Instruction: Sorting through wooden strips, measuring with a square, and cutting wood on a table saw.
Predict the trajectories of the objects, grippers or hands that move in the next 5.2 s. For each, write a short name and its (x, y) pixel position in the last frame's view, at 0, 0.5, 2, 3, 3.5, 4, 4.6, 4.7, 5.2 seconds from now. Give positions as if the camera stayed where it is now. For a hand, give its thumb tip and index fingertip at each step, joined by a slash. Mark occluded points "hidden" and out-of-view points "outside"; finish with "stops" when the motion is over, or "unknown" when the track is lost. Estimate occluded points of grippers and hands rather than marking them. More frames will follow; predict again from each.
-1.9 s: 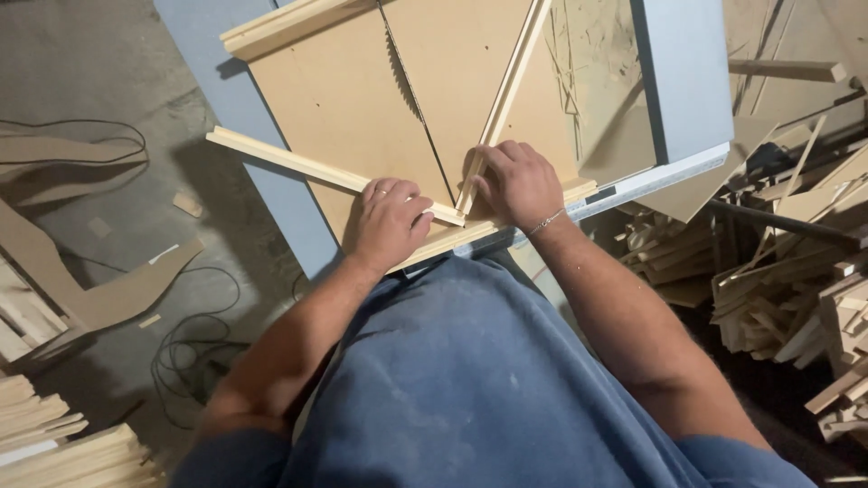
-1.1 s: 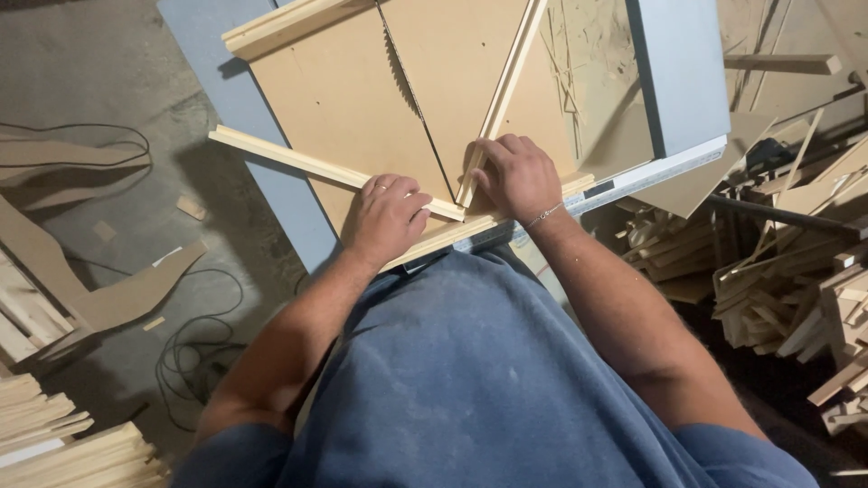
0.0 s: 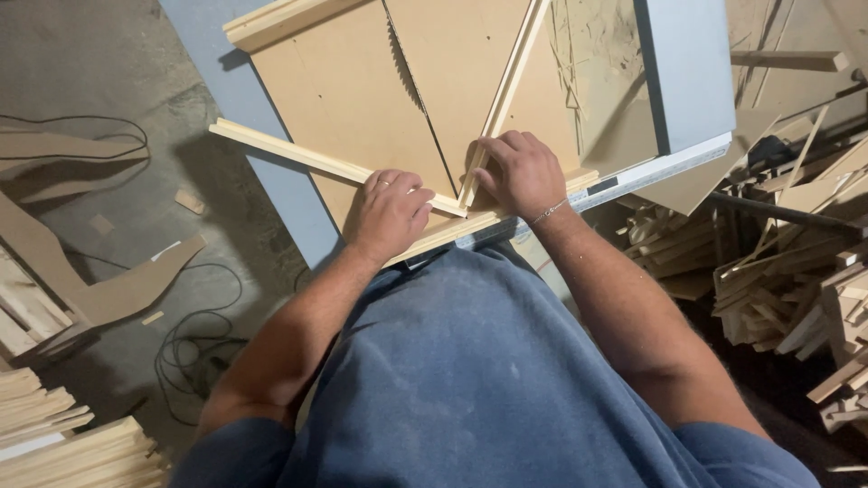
longer wooden molding strip: (523, 50) (522, 53) (521, 55) (519, 59) (526, 48) (543, 11) (549, 8) stops
left hand: (429, 209)/(428, 199) (429, 210)/(428, 200) (429, 209)/(424, 204) (436, 208)/(433, 203) (437, 210)/(436, 203) (453, 199)/(448, 190) (430, 214)/(410, 195) (447, 233)/(425, 207) (443, 209)/(434, 191)
right hand: (478, 173)/(481, 144) (478, 175)/(482, 144) (476, 174)/(483, 147) (477, 173)/(482, 145) (476, 174)/(483, 148) (490, 162)/(489, 120) (516, 129)/(504, 98) (511, 133)/(502, 101) (507, 141)/(499, 109)

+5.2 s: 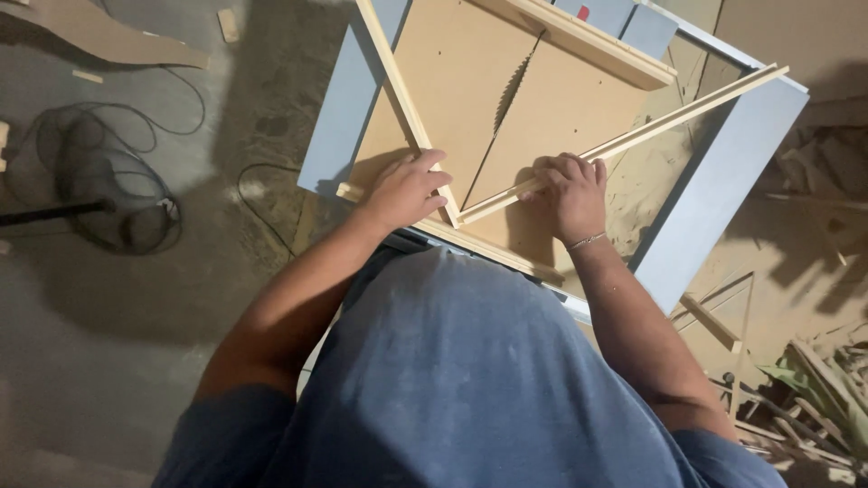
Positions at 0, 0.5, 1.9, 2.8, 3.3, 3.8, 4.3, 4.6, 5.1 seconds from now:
shorter wooden molding strip: (406, 106) (405, 102) (443, 29) (444, 5) (433, 16) stops
longer wooden molding strip: (627, 141) (629, 140) (641, 126) (628, 107) stops
wooden crosscut sled: (498, 130) (498, 128) (537, 47) (540, 26) stops
left hand: (444, 201)/(449, 182) (440, 241)/(445, 201) (475, 175)/(484, 118) (473, 125)/(483, 114) stops
right hand: (525, 199)/(537, 173) (533, 194)/(543, 172) (585, 166)/(584, 163) (549, 149)/(561, 153) (548, 161)/(556, 164) (552, 152)/(559, 154) stops

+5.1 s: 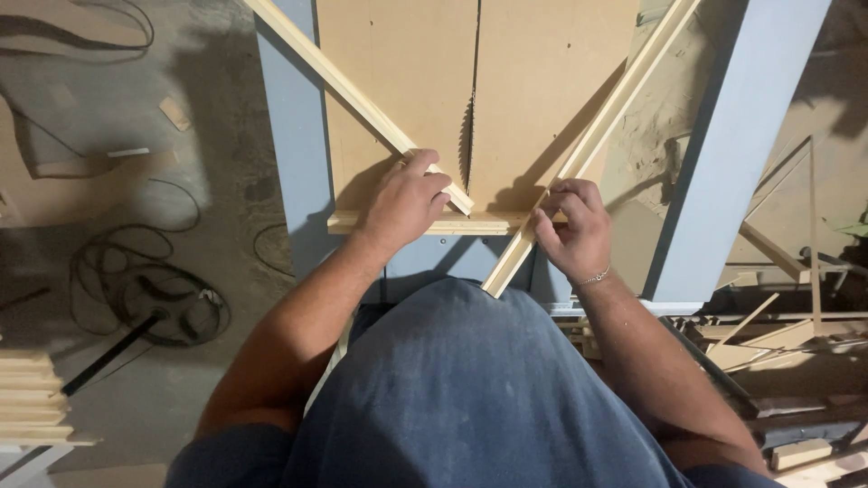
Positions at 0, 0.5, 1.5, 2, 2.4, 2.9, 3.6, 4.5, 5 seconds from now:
longer wooden molding strip: (599, 133) (600, 131) (611, 82) (608, 84) (609, 88) (605, 88) stops
left hand: (445, 198)/(447, 184) (447, 199)/(446, 185) (448, 198)/(448, 185) (450, 200)/(448, 186) (451, 199)/(448, 186) (449, 200)/(448, 186) (452, 199)/(449, 186) (434, 186)/(428, 178) (427, 182)/(421, 174)
right hand: (538, 208)/(546, 207) (537, 208)/(547, 204) (541, 130)/(550, 132) (518, 158)/(537, 147) (506, 181)/(518, 164) (498, 183)/(510, 165) (499, 182)/(511, 164) (487, 194)/(513, 167) (488, 194)/(511, 167)

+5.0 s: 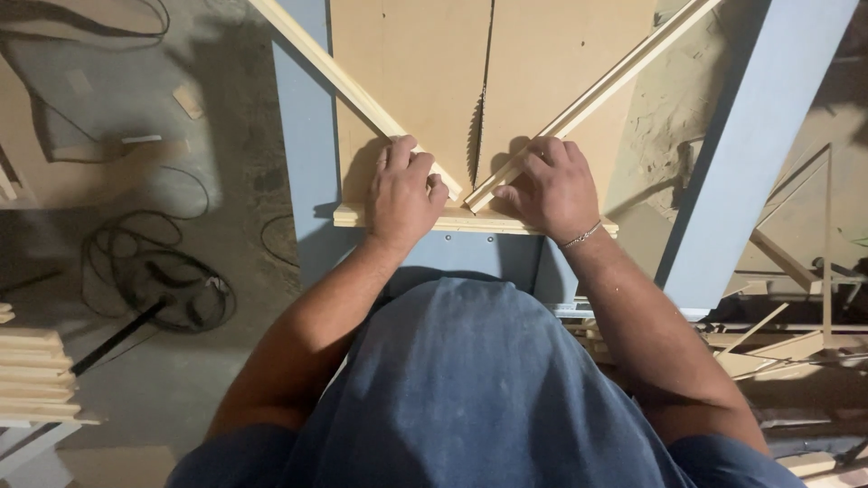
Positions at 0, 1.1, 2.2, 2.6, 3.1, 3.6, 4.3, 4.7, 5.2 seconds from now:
shorter wooden molding strip: (355, 95) (361, 97) (363, 98) (369, 98) (372, 101) (357, 126) (368, 176) (361, 169) (638, 222)
longer wooden molding strip: (613, 83) (611, 86) (608, 89) (609, 87) (614, 86) (655, 68) (639, 118) (757, 158) (721, 241)
left hand: (432, 177)/(425, 169) (437, 177)/(431, 163) (441, 179)/(434, 162) (443, 183)/(438, 165) (429, 179)/(434, 165) (435, 208)/(433, 192) (420, 215)/(386, 188) (395, 208)/(379, 181) (631, 267)/(641, 249)
right hand: (492, 191)/(517, 164) (495, 189)/(514, 166) (494, 189)/(516, 166) (494, 188)/(516, 167) (523, 166)/(536, 158) (514, 198)/(526, 188) (591, 186)/(602, 183) (714, 274)/(711, 273) (680, 349)/(710, 348)

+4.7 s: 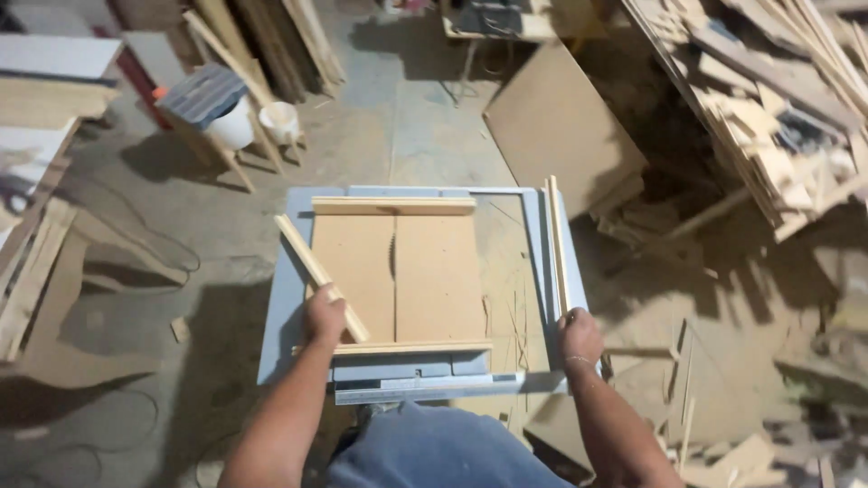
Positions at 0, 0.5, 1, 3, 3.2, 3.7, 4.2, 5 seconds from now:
shorter wooden molding strip: (321, 278) (486, 271) (532, 265) (558, 271) stops
longer wooden molding strip: (559, 260) (567, 311) (573, 286) stops
metal try square: hidden hidden hidden (693, 441) (549, 337) (379, 303) (376, 299) (371, 300)
left hand: (342, 300)/(332, 286) (492, 296)/(494, 286) (536, 298)/(540, 293) (360, 380)/(361, 375) (350, 332)/(352, 329) (366, 315)/(364, 309) (372, 307)/(373, 283) (374, 315)/(366, 283)
right hand: (564, 320)/(566, 324) (582, 396)/(601, 387) outside (779, 387)/(781, 406) (575, 321)/(582, 321) (421, 302)/(424, 304) (413, 328)/(409, 309) (407, 326)/(404, 313)

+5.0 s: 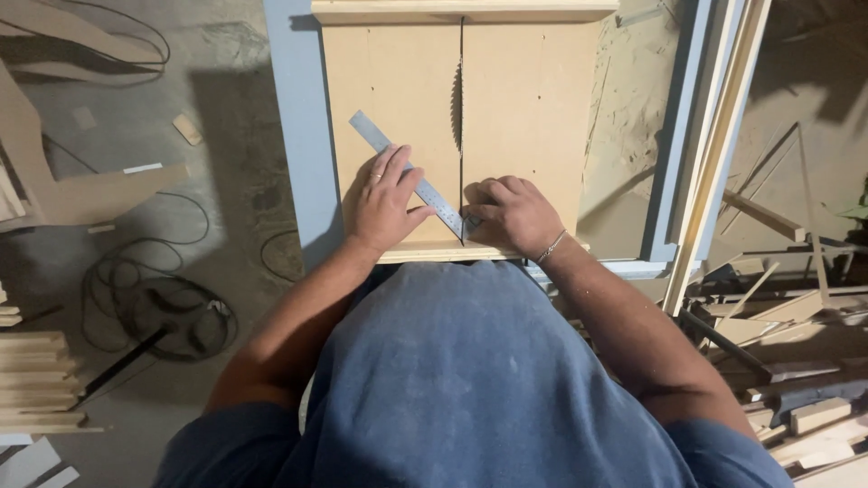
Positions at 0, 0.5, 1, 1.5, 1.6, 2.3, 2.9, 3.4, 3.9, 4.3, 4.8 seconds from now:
left hand: (431, 211)/(419, 171) (432, 215)/(418, 173) (429, 214)/(421, 173) (428, 214)/(420, 173) (428, 214)/(420, 173) (426, 214)/(420, 174) (427, 213)/(420, 173) (426, 215)/(418, 175) (426, 215)/(417, 177) (425, 215)/(416, 178) (420, 263)/(428, 217)
right hand: (476, 230)/(472, 211) (480, 224)/(472, 199) (511, 216)/(505, 201) (512, 214)/(506, 203) (514, 215)/(506, 204) (509, 215)/(507, 204) (512, 217)/(507, 207) (510, 215)/(505, 206) (512, 215)/(504, 204) (513, 214)/(504, 204) (492, 262)/(484, 217)

